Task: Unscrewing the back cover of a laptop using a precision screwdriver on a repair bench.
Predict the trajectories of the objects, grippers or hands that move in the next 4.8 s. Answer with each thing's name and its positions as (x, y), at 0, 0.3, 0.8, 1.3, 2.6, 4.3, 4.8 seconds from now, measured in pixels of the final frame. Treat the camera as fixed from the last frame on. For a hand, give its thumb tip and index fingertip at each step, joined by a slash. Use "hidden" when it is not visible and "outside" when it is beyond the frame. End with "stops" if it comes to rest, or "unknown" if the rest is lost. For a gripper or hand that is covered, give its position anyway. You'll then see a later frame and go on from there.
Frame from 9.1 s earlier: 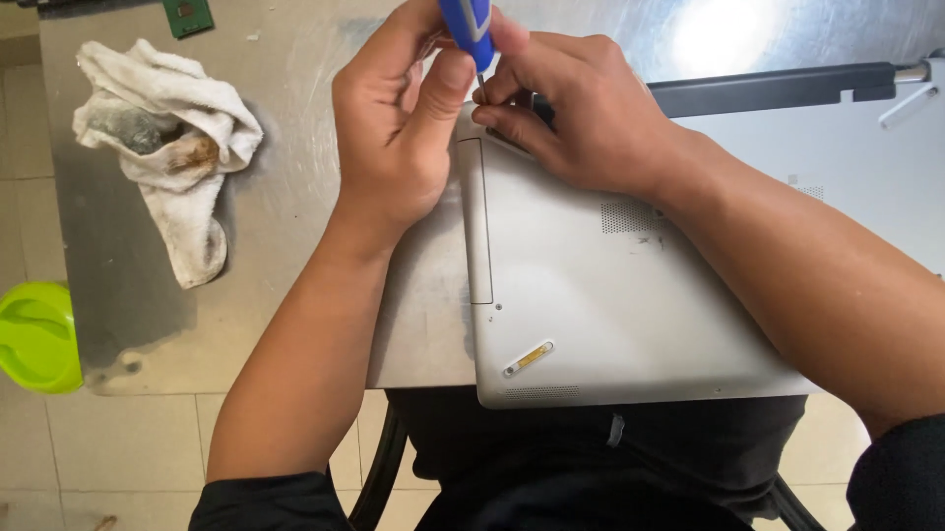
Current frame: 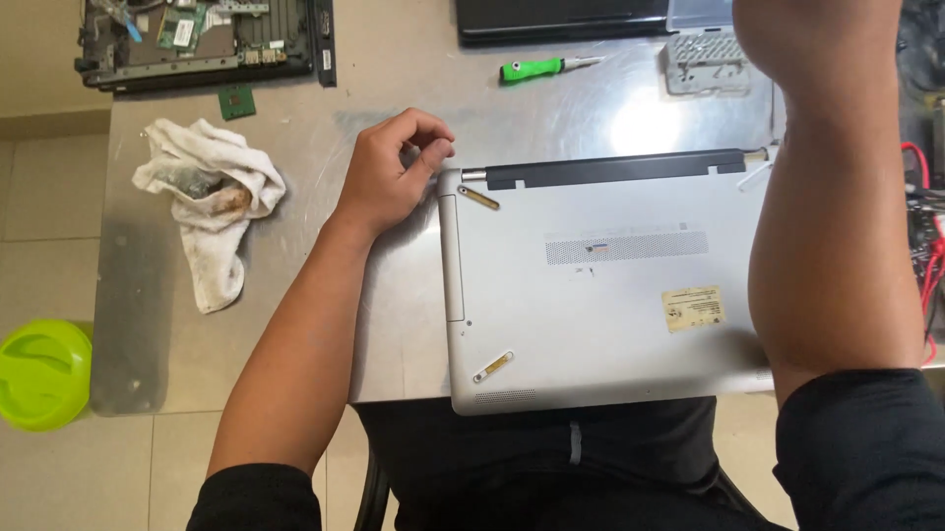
blue-handled screwdriver: hidden hidden (740, 9) (521, 98) (536, 86) hidden hidden
clear plastic screw box with hinged lid: (706, 47) (706, 47) (689, 36) (463, 102) (440, 115) hidden (419, 110)
left hand: (449, 143)/(450, 143) (455, 156)/(451, 156) (453, 153)/(454, 152) (395, 109)/(404, 105) (397, 149)/(413, 103) (450, 148)/(465, 127) (483, 151)/(498, 145)
right hand: (714, 16)/(770, 1) (684, 66)/(763, 45) (663, 89)/(729, 62) (506, 162)/(522, 108) (502, 109)/(522, 86) unknown

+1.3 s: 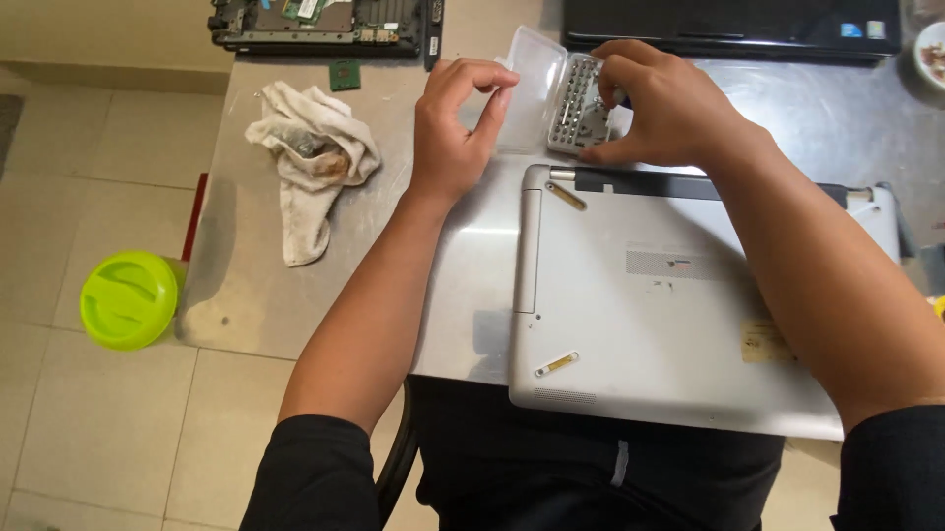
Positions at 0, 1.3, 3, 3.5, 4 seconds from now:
clear plastic screw box with hinged lid: (563, 94) (534, 106) hidden (514, 99) (514, 99)
left hand: (506, 90)/(516, 87) (488, 133)/(512, 90) (549, 135)/(569, 117) (584, 142)/(599, 138) (643, 189)/(656, 185)
right hand: (593, 159)/(618, 108) (591, 108)/(616, 89) unknown

